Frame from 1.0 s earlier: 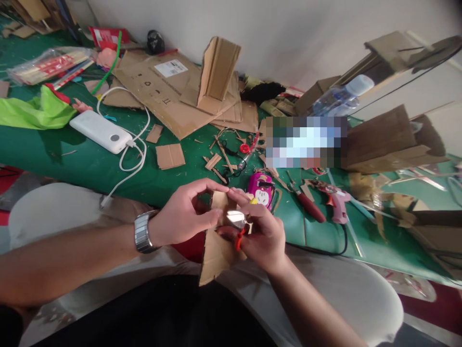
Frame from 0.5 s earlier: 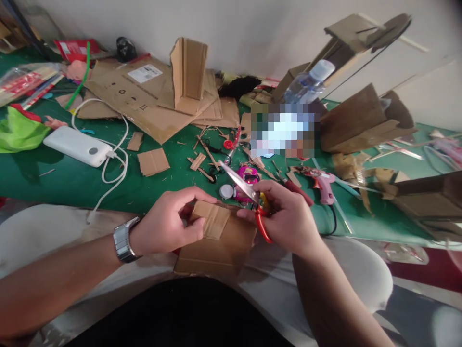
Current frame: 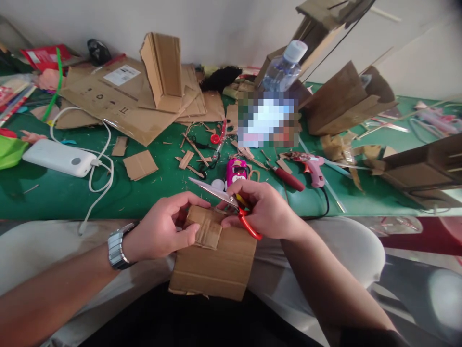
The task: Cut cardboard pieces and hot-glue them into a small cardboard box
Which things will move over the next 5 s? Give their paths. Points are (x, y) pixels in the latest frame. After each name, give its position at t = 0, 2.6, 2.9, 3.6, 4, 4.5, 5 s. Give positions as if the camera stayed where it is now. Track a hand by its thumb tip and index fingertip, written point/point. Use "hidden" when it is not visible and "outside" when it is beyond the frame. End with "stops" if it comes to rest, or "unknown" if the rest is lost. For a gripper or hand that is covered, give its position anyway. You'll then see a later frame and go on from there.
red and yellow handled scissors: (235, 204) (242, 185) (232, 193) (229, 201) (239, 192) (252, 188) (247, 187)
large rectangular cardboard piece: (214, 256) hidden (199, 157) (202, 157) (207, 156) (219, 155) (215, 152)
small square cardboard piece: (204, 228) hidden (173, 180) (178, 187) (189, 185) (204, 179) (204, 178)
right hand: (215, 230)/(225, 207) (231, 180)/(232, 184) (193, 205)/(223, 192) (192, 198)/(207, 196) (202, 188)/(218, 184) (220, 181)/(224, 198) (218, 183)/(226, 194)

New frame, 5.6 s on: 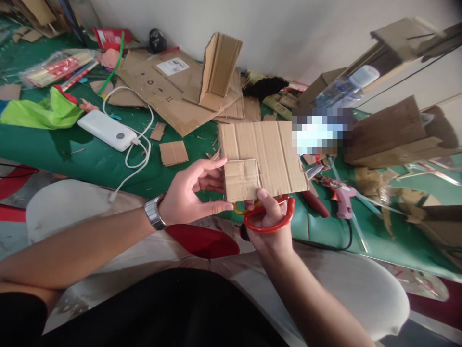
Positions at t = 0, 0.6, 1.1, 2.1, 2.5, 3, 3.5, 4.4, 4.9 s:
red and yellow handled scissors: (286, 200) (283, 200) (282, 202) (283, 204) (284, 203) (281, 206) (264, 214) (262, 216) (263, 206)
large rectangular cardboard piece: (261, 160) (263, 158) (262, 158) (265, 161) (265, 160) (262, 164) (243, 170) (242, 173) (233, 160)
small square cardboard piece: (242, 180) (244, 179) (246, 181) (245, 183) (245, 183) (240, 186) (220, 197) (220, 199) (210, 185)
left hand: (231, 216)/(227, 164) (231, 212)/(229, 165) (234, 219)/(231, 166) (232, 215)/(230, 166) (232, 215)/(224, 167) (230, 197)/(220, 167) (235, 194)/(241, 182) (234, 198)/(235, 184) (224, 177)/(222, 178)
right hand: (256, 187)/(259, 202) (262, 191)/(260, 201) (257, 190)/(260, 194) (253, 193)/(263, 183) (252, 192)/(260, 193) (248, 194)/(257, 181) (231, 204)/(242, 179) (227, 208)/(236, 186) (245, 210)/(247, 201)

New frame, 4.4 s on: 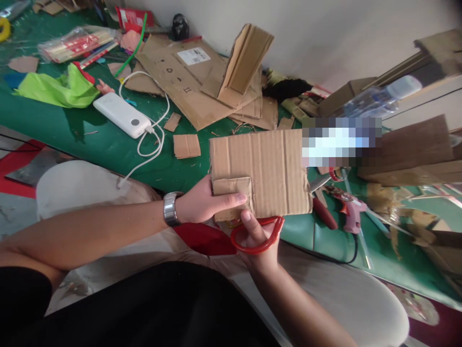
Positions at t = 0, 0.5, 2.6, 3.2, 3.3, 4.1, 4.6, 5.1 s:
red and yellow handled scissors: (276, 222) (280, 211) (261, 230) (259, 230) (260, 230) (258, 227) stops
large rectangular cardboard piece: (260, 174) (254, 161) (241, 157) (241, 159) (241, 159) (237, 159) (240, 159) (241, 158)
small square cardboard piece: (233, 199) (226, 183) (221, 178) (222, 172) (222, 171) (219, 177) (221, 180) (222, 181)
left hand: (251, 199)/(250, 185) (244, 177)/(238, 178) (237, 178)/(228, 171) (237, 166)/(226, 167) (236, 164)/(224, 169) (235, 174)/(229, 172) (238, 176)/(229, 174) (239, 179)/(230, 177)
right hand: (240, 209)/(250, 187) (262, 213)/(260, 204) (263, 240)/(236, 228) (260, 247)/(230, 221) (262, 249)/(228, 218) (263, 231)/(232, 220) (261, 237)/(232, 221) (259, 238)/(233, 223)

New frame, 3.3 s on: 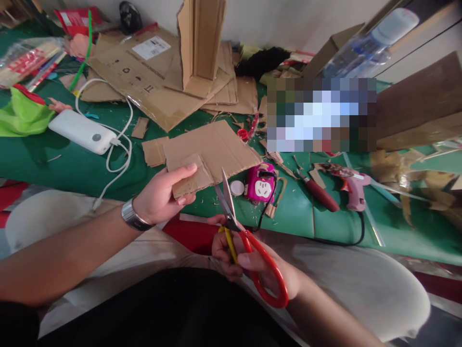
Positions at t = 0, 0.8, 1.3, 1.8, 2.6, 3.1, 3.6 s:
small square cardboard piece: (191, 175) (191, 181) (193, 185) stops
left hand: (203, 165)/(195, 171) (206, 176)/(203, 173) (209, 178)/(203, 175) (209, 180)/(205, 178) (208, 177)/(204, 176) (213, 180)/(203, 174) (212, 179)/(204, 174)
right hand: (238, 260)/(207, 225) (238, 238)/(213, 225) (236, 245)/(212, 227) (234, 247)/(213, 229) (233, 236)/(213, 228) (232, 241)/(215, 234) (232, 238)/(215, 235)

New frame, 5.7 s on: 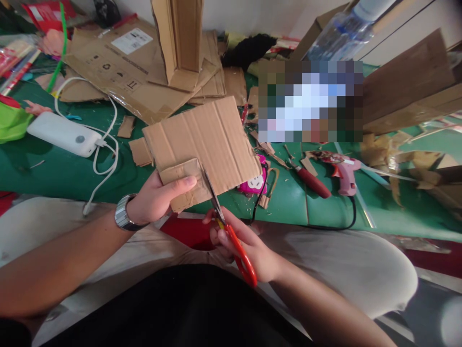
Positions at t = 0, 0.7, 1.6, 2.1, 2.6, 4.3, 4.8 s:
red and yellow handled scissors: (226, 226) (226, 224) (229, 226) (228, 227) (227, 229) (218, 217) (224, 221)
large rectangular cardboard piece: hidden (205, 156) (210, 166) (211, 167) (212, 166) (205, 154) (210, 160)
small square cardboard piece: hidden (188, 188) (193, 195) (195, 199) (193, 196) (183, 184) (191, 195)
right hand: (216, 229)/(202, 225) (215, 223)/(213, 234) (213, 225)/(211, 237) (208, 232)/(213, 235) (212, 231)/(211, 236) (210, 227)/(198, 204) (218, 227)/(213, 233)

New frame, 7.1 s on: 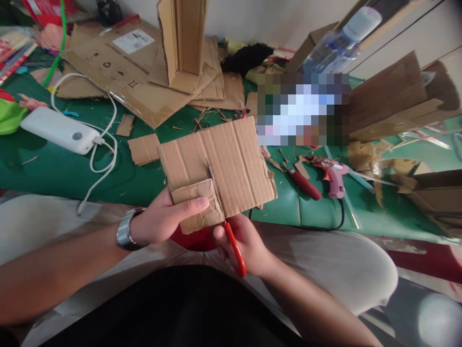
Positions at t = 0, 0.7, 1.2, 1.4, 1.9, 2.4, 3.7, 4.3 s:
red and yellow handled scissors: (225, 221) (222, 215) (221, 215) (221, 222) (218, 222) (220, 240) (277, 228) (250, 233)
large rectangular cardboard piece: (217, 173) (212, 165) (215, 167) (221, 172) (218, 161) hidden (179, 250) (175, 253)
small square cardboard piece: (197, 205) (193, 199) (191, 199) (191, 200) (183, 188) hidden (155, 224) (152, 225)
left hand: (215, 198)/(217, 186) (210, 191)/(211, 183) (208, 190)/(208, 182) (207, 191)/(205, 191) (202, 178)/(183, 203) unknown

